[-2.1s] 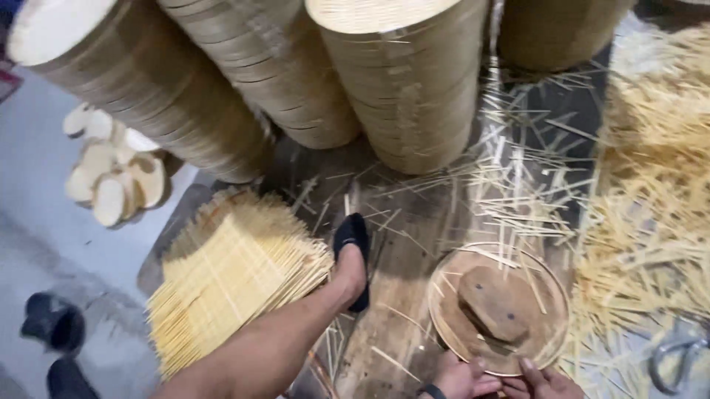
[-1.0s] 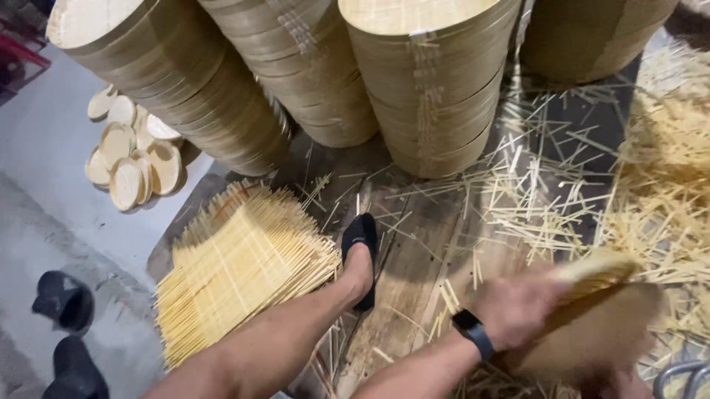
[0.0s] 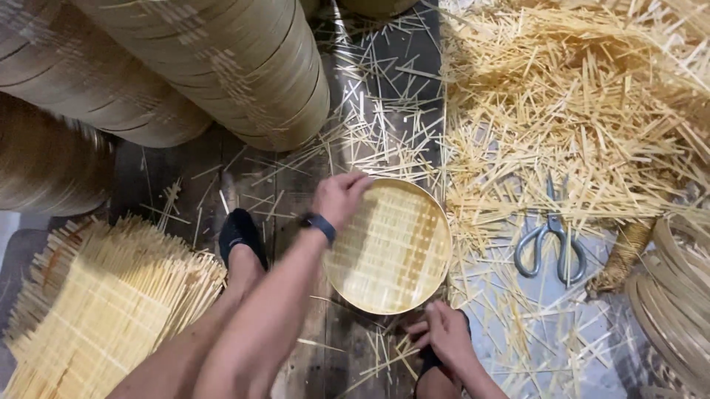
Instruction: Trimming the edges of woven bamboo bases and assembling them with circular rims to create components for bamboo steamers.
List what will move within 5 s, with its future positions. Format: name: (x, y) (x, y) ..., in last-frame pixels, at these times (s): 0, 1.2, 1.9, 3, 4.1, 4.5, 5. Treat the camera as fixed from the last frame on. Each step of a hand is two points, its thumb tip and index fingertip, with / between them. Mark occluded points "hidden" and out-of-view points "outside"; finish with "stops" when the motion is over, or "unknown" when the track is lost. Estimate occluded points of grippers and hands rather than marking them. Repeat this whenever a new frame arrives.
round woven bamboo tray: (387, 246) outside outside hidden hidden hidden hidden
woven bamboo mat: (102, 316) (102, 316) (102, 316) outside (390, 255) (393, 247) (394, 258)
left hand: (369, 184)/(363, 180) outside/(127, 8) (117, 25)/(132, 8) (22, 365)/(19, 365) (362, 272)/(333, 243) (371, 291)/(395, 259) (376, 308)/(402, 266)
right hand: (433, 307)/(424, 305) (442, 323)/(440, 314) (445, 322)/(443, 316) (455, 310)/(451, 303) (461, 263)/(460, 265) (455, 259)/(458, 261) outside

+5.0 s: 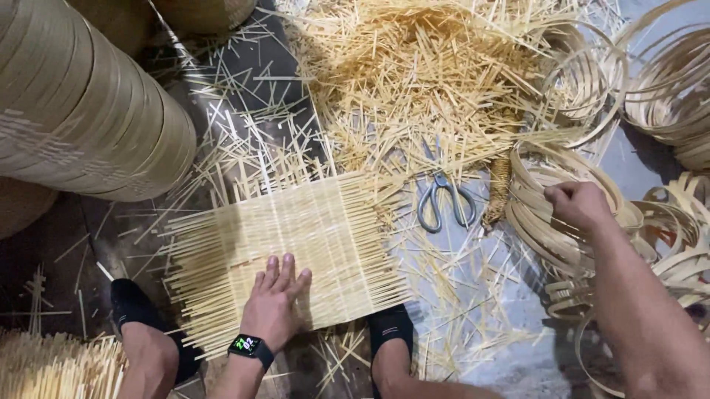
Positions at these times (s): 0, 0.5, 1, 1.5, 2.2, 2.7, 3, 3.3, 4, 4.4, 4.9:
thin bamboo hoop: hidden hidden hidden outside outside outside (330, 219) (345, 301) (303, 258) (304, 249) (312, 257)
left hand: (298, 319)/(310, 268) (303, 320)/(310, 264) (303, 319)/(312, 266) (317, 316)/(305, 267) (309, 294)/(342, 329) (301, 254)/(324, 303) (213, 257)/(243, 262) (233, 240)/(236, 264) (240, 269)/(235, 256) (243, 266)/(237, 262) (252, 269)/(243, 266)
right hand: (550, 191)/(556, 187) (571, 239)/(581, 231) (670, 210)/(667, 206) outside (344, 346)/(350, 317) (334, 317)/(340, 296) (448, 189)/(414, 200) (412, 211)/(417, 244) (354, 233)/(360, 225) (356, 228)/(363, 221) (363, 232)/(368, 225)

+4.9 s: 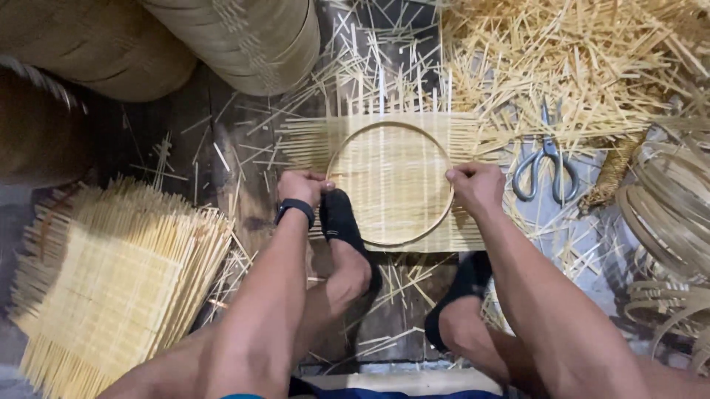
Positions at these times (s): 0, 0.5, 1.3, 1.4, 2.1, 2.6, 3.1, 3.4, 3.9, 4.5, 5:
woven bamboo mat: (388, 183) (388, 183) (398, 149) (398, 146) (395, 148) (389, 165) (401, 157) (399, 150) (418, 145) (414, 137) (411, 144)
thin bamboo hoop: (389, 184) (383, 176) (397, 174) (397, 165) (392, 166) (383, 174) (397, 161) (394, 159) (408, 157) (398, 152) (401, 159)
large metal scissors: (547, 158) (547, 158) (547, 158) (547, 158) (547, 158) (547, 158) (547, 158) (537, 149) (521, 182) (512, 204) (484, 171)
left hand: (329, 182)/(320, 176) (327, 178)/(319, 172) (383, 111)/(386, 106) (386, 108)/(386, 111) (361, 108)/(358, 114) (370, 126)/(358, 127) (366, 211)/(374, 201) (422, 175)/(369, 135) (418, 199)/(422, 131) (422, 175)/(380, 128) (423, 175)/(387, 128)
right hand: (449, 171)/(455, 166) (448, 164)/(452, 165) (379, 175)/(380, 139) (397, 129)/(398, 107) (409, 96)/(410, 110) (529, 111)/(528, 107) (531, 184)/(541, 178) (520, 185)/(549, 177) (505, 197)/(514, 205) (519, 217)/(531, 213) (488, 186)/(503, 172)

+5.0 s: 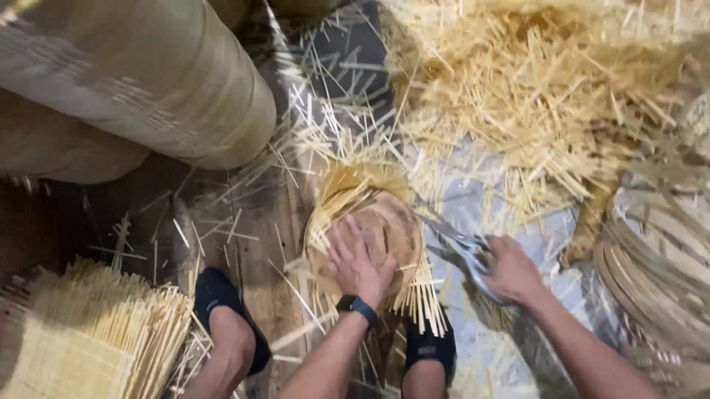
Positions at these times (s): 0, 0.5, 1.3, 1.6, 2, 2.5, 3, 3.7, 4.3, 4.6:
round wooden mold with handle: (371, 241) (374, 249) (376, 255) (369, 259) (371, 263) (370, 258) (363, 261) (367, 257) stops
woven bamboo mat: (366, 238) (372, 245) (376, 255) (369, 259) (371, 263) (370, 258) (363, 261) (367, 257) stops
thin bamboo hoop: (366, 243) (373, 251) (376, 257) (369, 259) (371, 263) (370, 258) (363, 261) (367, 257) stops
large metal scissors: (460, 246) (441, 223) (450, 228) (448, 230) (429, 218) (424, 213) (434, 221) (442, 224) (433, 217) (434, 222)
left hand: (392, 256)/(348, 213) (395, 264)/(360, 211) (371, 275)/(386, 224) (391, 277)/(385, 226) (373, 285)/(396, 243) (396, 288)/(374, 230) (391, 285)/(355, 227) (382, 282)/(373, 222) (399, 284)/(380, 232) (381, 297)/(391, 247)
right hand: (468, 260)/(486, 240) (451, 242)/(470, 225) (453, 242)/(468, 221) (452, 246)/(468, 220) (459, 231)/(464, 220) (456, 225)/(462, 214) (464, 234)/(467, 226) (464, 244)/(471, 227) stops

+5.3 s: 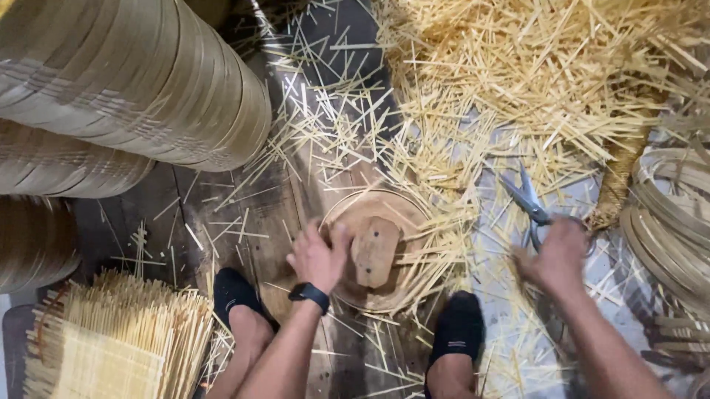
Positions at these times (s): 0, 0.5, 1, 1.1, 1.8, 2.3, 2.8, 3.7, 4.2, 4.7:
round wooden mold with handle: (377, 250) (383, 252) (387, 259) (384, 271) (383, 270) (388, 263) (380, 260) (443, 284) (401, 283) (380, 285)
woven bamboo mat: (377, 250) (379, 254) (384, 261) (381, 272) (384, 266) (387, 256) (377, 250) (290, 225) (351, 233) (367, 239)
thin bamboo hoop: (377, 250) (379, 254) (384, 261) (381, 272) (384, 266) (387, 256) (377, 250) (290, 225) (351, 233) (367, 239)
large metal scissors: (535, 213) (538, 235) stops
left hand: (344, 227)/(317, 219) (366, 195)/(359, 189) (386, 203)/(372, 203) (372, 202)/(353, 195) (327, 243)/(327, 242) (349, 277)/(357, 272) (347, 283)/(337, 268) (223, 225)/(250, 248) (320, 282)/(316, 270) (334, 305)/(353, 289)
right hand: (505, 253)/(547, 223) (515, 138)/(509, 138) (432, 247)/(439, 249) (432, 252)/(441, 246) (442, 263)/(439, 259) (434, 274)/(429, 281) (423, 266)/(444, 247) (480, 281)/(448, 255) (429, 283)/(423, 270) (440, 300)/(434, 290)

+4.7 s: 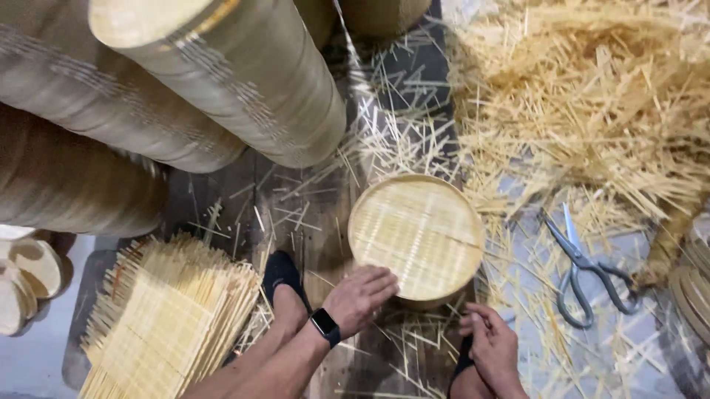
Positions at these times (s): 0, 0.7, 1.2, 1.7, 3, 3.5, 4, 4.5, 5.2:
round wooden mold with handle: (427, 270) (401, 267) (401, 267) (401, 267) (401, 267) (401, 267) hidden hidden hidden
woven bamboo mat: (416, 238) outside outside outside hidden hidden hidden hidden hidden
thin bamboo hoop: (416, 238) outside outside outside hidden hidden hidden hidden hidden
woven bamboo mat: (164, 321) (164, 321) (164, 321) (164, 321) (160, 341) (68, 343) (425, 247) (419, 239) (417, 241)
left hand: (375, 293)/(396, 281) (135, 35)/(147, 12) (147, 54)/(154, 21) (175, 171)/(173, 140) (219, 362)/(189, 343) (259, 356)/(243, 296) (394, 324)/(408, 301) (394, 263)/(369, 237) (417, 288)/(422, 247)
right hand: (473, 317)/(468, 307) (480, 321)/(477, 314) (478, 322)/(476, 313) (483, 319)/(480, 312) (480, 315)/(474, 308) (483, 305)/(476, 299) (536, 259)/(519, 259) (483, 272)/(508, 251) (467, 275)/(487, 252)

